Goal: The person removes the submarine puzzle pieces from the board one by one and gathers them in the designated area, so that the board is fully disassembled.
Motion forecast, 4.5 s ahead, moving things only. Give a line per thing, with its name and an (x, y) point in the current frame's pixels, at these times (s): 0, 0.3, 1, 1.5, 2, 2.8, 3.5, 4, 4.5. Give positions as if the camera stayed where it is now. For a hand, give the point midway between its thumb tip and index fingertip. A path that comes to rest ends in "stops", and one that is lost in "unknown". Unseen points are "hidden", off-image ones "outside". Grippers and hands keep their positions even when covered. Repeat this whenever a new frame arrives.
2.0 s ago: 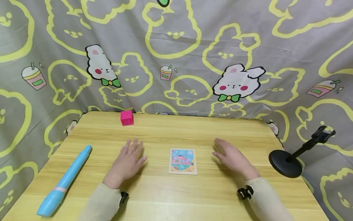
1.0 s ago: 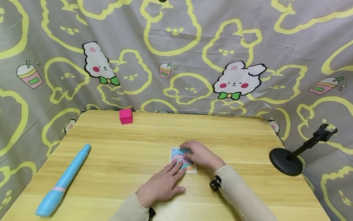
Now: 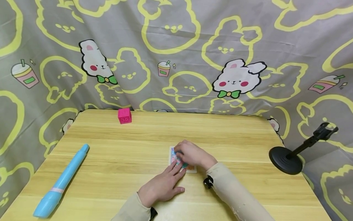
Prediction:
blue and purple corner puzzle piece: (173, 151) (173, 151) (173, 151) (174, 150) (176, 150) (180, 146) (209, 139) stops
right hand: (175, 154) (174, 151) (174, 152) (176, 150) (175, 148) (181, 144) (210, 137) (211, 136) (204, 134)

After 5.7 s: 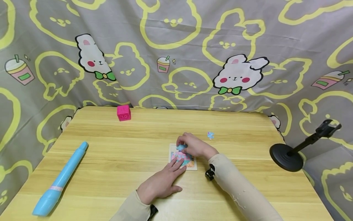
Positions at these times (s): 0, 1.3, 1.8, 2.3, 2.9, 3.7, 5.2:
light blue edge puzzle piece: (181, 147) (204, 139) (223, 137) (227, 137) stops
right hand: (180, 149) (206, 137) (225, 136) (229, 135) (229, 133) (189, 149) (191, 146)

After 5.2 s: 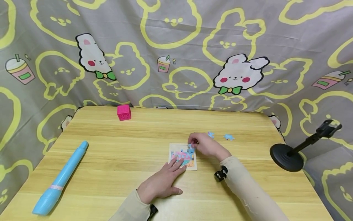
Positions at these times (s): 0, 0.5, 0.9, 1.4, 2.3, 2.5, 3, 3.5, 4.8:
light blue corner puzzle piece: (191, 147) (210, 142) (232, 138) (245, 140) stops
right hand: (191, 146) (210, 138) (233, 135) (247, 137) (236, 130) (220, 134) (186, 149) (177, 153) (178, 152)

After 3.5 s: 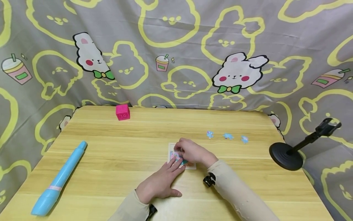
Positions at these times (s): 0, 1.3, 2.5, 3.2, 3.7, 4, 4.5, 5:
pink submarine tail puzzle piece: (173, 154) (174, 154) (211, 148) stops
right hand: (176, 153) (177, 152) (213, 146) (212, 144) (197, 145) (187, 151) (182, 153) (181, 151)

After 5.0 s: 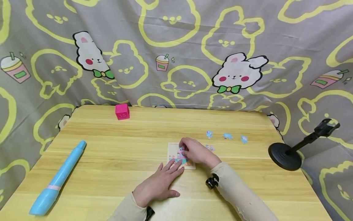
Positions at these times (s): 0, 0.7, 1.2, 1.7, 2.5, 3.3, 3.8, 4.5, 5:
pink submarine body puzzle piece: (181, 153) (192, 148) (218, 149) (229, 151) hidden (228, 151) stops
pink and blue submarine nose puzzle piece: (188, 155) (188, 155) (188, 155) (188, 155) (188, 155) (188, 155) (187, 154) (188, 153) (205, 151)
right hand: (181, 151) (193, 144) (221, 145) (231, 148) (217, 143) (187, 156) (186, 156) (190, 151) (205, 149)

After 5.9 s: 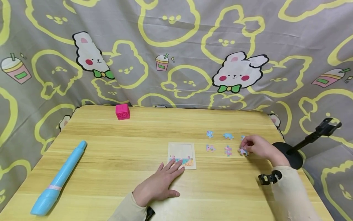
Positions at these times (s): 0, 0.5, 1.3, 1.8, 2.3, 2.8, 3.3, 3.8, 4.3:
right hand: (244, 149) (245, 150) (228, 143) (189, 156) (183, 160) (179, 162) (173, 159) (175, 155) (177, 154)

